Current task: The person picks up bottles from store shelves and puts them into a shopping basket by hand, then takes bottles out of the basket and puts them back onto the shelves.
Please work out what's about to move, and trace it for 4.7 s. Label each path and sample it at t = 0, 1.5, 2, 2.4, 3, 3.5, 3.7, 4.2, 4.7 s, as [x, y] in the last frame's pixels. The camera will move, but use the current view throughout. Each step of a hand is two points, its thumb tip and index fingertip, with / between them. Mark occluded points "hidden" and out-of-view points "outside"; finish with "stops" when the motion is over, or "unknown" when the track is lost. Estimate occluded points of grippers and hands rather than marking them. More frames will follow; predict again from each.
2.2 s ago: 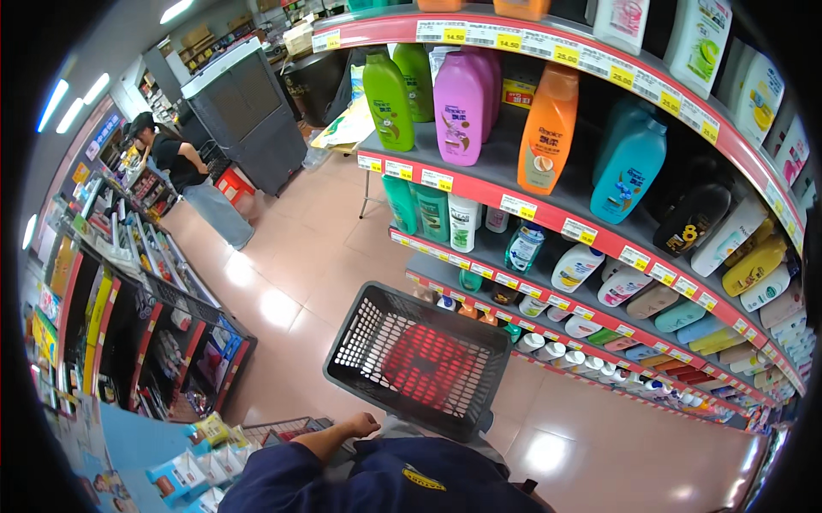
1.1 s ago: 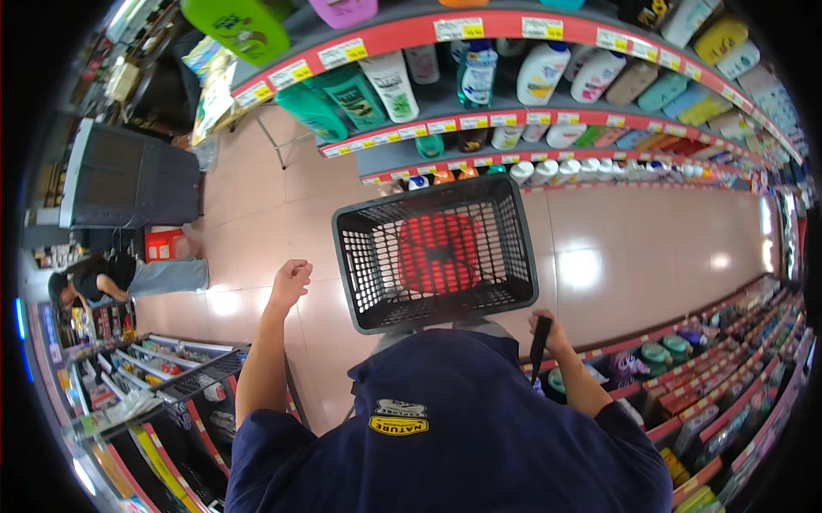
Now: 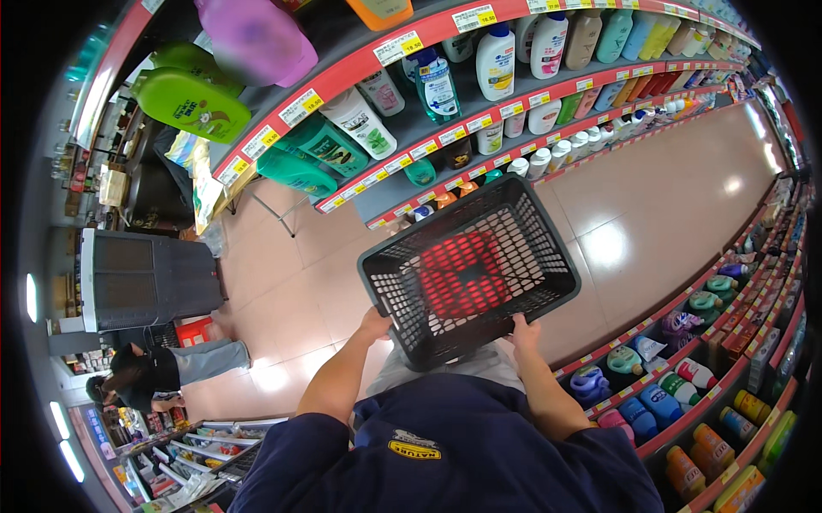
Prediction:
black plastic shopping basket: [467, 271] [550, 252] [550, 252] [550, 252] [550, 252] [550, 254] [547, 249] [541, 259] [541, 259]
green shampoo bottle: [193, 104] [200, 92] [169, 133] [398, 247] [519, 279] [494, 252] [484, 249] [483, 252] [484, 244]
left hand: [391, 318]/[389, 312] [207, 119]/[194, 105] [201, 149]/[198, 129] [397, 285]/[416, 249] [468, 260]/[449, 240] [475, 289]/[468, 284] [474, 286]/[465, 282] [462, 282]/[449, 278] [265, 67]/[240, 59]
right hand: [514, 314]/[515, 312] [593, 277]/[611, 271] [286, 185]/[281, 131] [379, 276]/[415, 213] [511, 289]/[528, 273] [494, 263]/[496, 241] [488, 263]/[488, 240] [490, 270]/[508, 242] [474, 144]/[482, 113]

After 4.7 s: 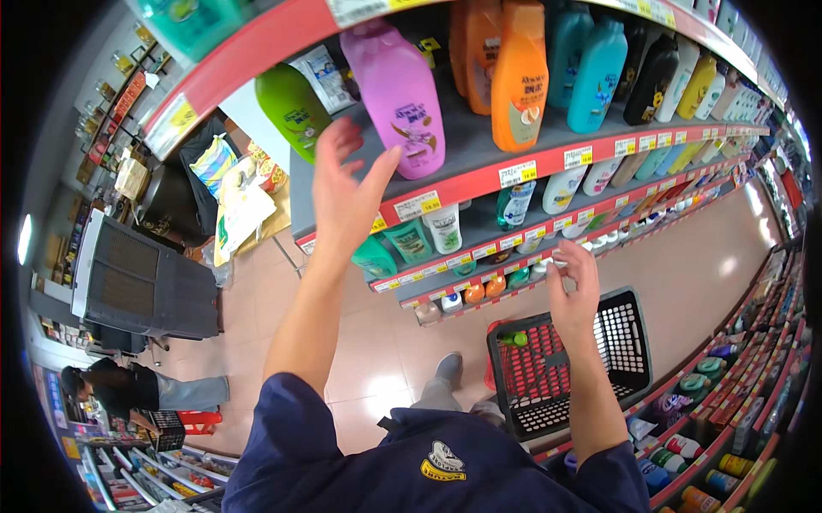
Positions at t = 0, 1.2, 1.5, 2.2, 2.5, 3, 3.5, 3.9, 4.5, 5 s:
pink-purple shampoo bottle: [402, 105] [548, 388] [527, 372] [501, 351] [511, 359] stops
pink-purple shampoo bottle: [360, 51] [360, 51] [360, 51] [360, 51] [360, 51] [390, 87] [395, 124] [537, 377] [526, 389] [505, 369]
left hand: [395, 153]/[360, 127] [524, 401]/[539, 372] [489, 394]/[491, 372] [444, 381]/[440, 371] [456, 321]/[452, 303] [417, 99]/[377, 87] [431, 164]/[395, 128] [516, 390]/[529, 350] [497, 415]/[511, 392] [488, 419]/[500, 402]
right hand: [551, 271]/[564, 247] [543, 403]/[560, 372] [522, 382]/[533, 364] [503, 362]/[511, 344] [517, 372]/[531, 352] [529, 278]/[547, 244] [498, 279]/[525, 233] [525, 399]/[560, 351] [520, 399]/[531, 382] [508, 382]/[516, 362]

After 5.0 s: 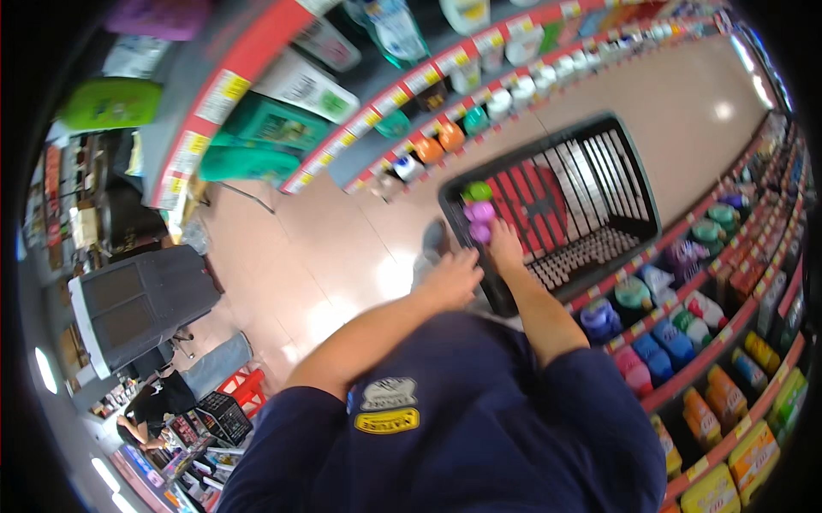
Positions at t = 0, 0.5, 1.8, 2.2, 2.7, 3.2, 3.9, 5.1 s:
orange shampoo bottle: outside outside [534, 275] [502, 258] stops
orange shampoo bottle: hidden hidden hidden hidden hidden hidden outside [595, 229]
left hand: [471, 296]/[480, 273] [402, 108]/[373, 73] [512, 286]/[526, 252] [502, 277]/[499, 249] [510, 278]/[504, 264] outside outside [575, 233]/[579, 181]
right hand: [489, 246]/[493, 222] [506, 250]/[517, 223] [519, 287]/[531, 256] [495, 270]/[502, 246] [491, 269]/[498, 247] [527, 252]/[537, 229] [560, 210]/[570, 187] [578, 245]/[605, 196]

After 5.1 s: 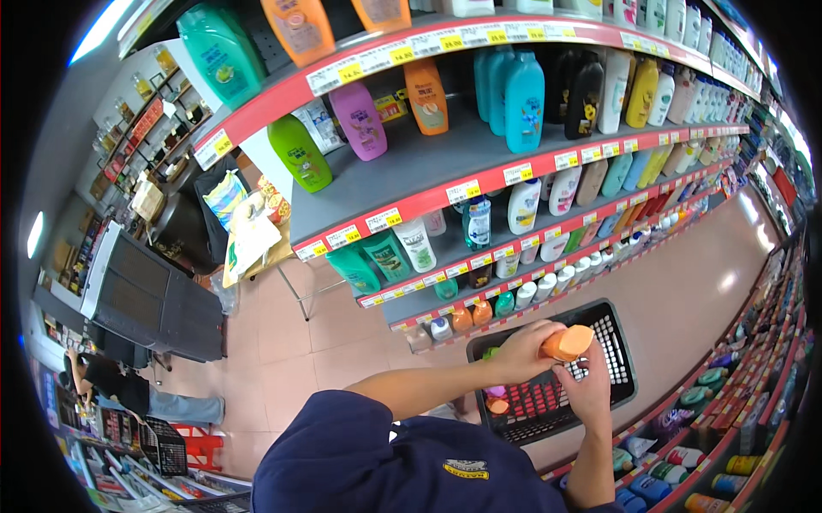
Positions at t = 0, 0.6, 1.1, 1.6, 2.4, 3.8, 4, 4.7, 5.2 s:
orange shampoo bottle: [566, 342] [542, 377] [516, 345] stops
turquoise shampoo bottle: [524, 104] [524, 104] [524, 104] [524, 104] [520, 94] [529, 378] [513, 364] stops
left hand: [558, 360]/[564, 326] [531, 397]/[539, 370] [501, 364]/[502, 348] [504, 317]/[506, 303] [535, 95]/[498, 75] [519, 372]/[525, 355] [491, 353]/[493, 338] [497, 131]/[476, 110] [503, 78]/[467, 68]
right hand: [560, 369]/[581, 335] [532, 394]/[543, 376] [509, 360]/[520, 347] [505, 364]/[520, 347] [557, 366]/[574, 352] [517, 391]/[530, 373] [505, 378]/[514, 360] [509, 385]/[527, 369] [539, 386]/[559, 372]

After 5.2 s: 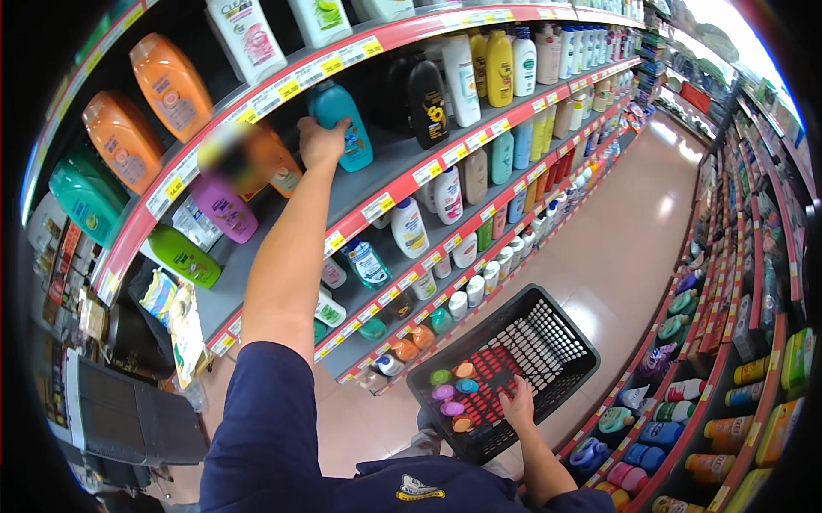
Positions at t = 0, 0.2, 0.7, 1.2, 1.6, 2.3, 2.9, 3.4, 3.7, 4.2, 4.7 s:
turquoise shampoo bottle: [342, 126] [340, 130] [391, 211] [488, 399] [479, 401] stops
left hand: [351, 119]/[317, 121] [353, 126]/[319, 120] [411, 237]/[383, 198] [485, 415]/[487, 388] [474, 417]/[473, 405] [470, 427]/[473, 413] [474, 444]/[478, 427] [464, 455]/[466, 445] [460, 457]/[459, 448] [467, 465]/[459, 454] [472, 462]/[464, 453]
right hand: [501, 398]/[516, 378] [500, 392]/[515, 372] [499, 365]/[517, 334] [493, 415]/[497, 390] [480, 417]/[482, 397] [476, 418]/[480, 399] [498, 423]/[503, 407] [511, 437]/[512, 427] [510, 445]/[507, 435] [526, 433]/[522, 424] [566, 403]/[561, 392]

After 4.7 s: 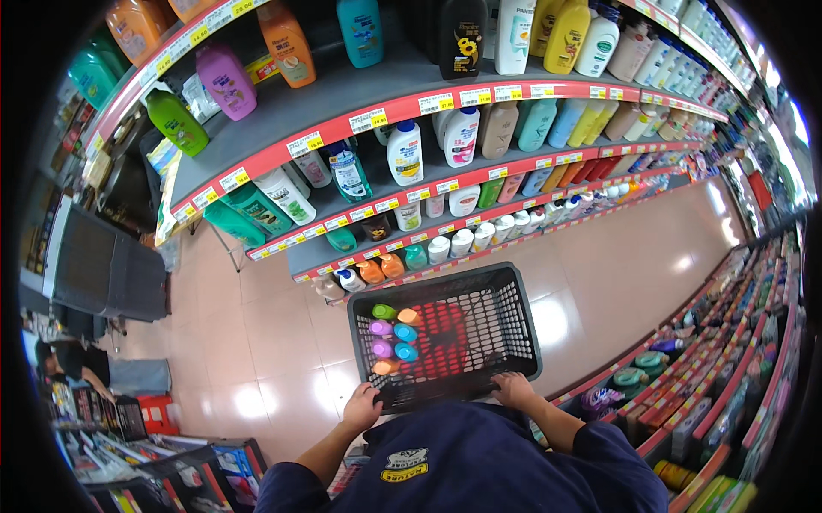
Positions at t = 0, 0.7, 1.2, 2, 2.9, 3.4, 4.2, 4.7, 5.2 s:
black shampoo bottle: [462, 37] [462, 37] [462, 37] [476, 21] [430, 315] [424, 314] [434, 307] stops
black shampoo bottle: hidden hidden hidden hidden hidden [433, 33] [415, 27] [393, 39] [477, 311]
left hand: [381, 405]/[377, 393] [392, 396]/[382, 390] [390, 391]/[379, 385] [422, 353]/[412, 351] [443, 309]/[420, 314] [438, 310]/[413, 315] [449, 340]/[427, 346] [431, 354]/[416, 356] [497, 323]/[460, 320]
right hand: [493, 393]/[494, 380] [514, 288]/[511, 267] [458, 53]/[489, 23] [456, 47]/[468, 22] [447, 317]/[435, 302] [487, 303]/[473, 284] [420, 32]/[457, 8] [414, 57]/[438, 20] [489, 324]/[477, 294]

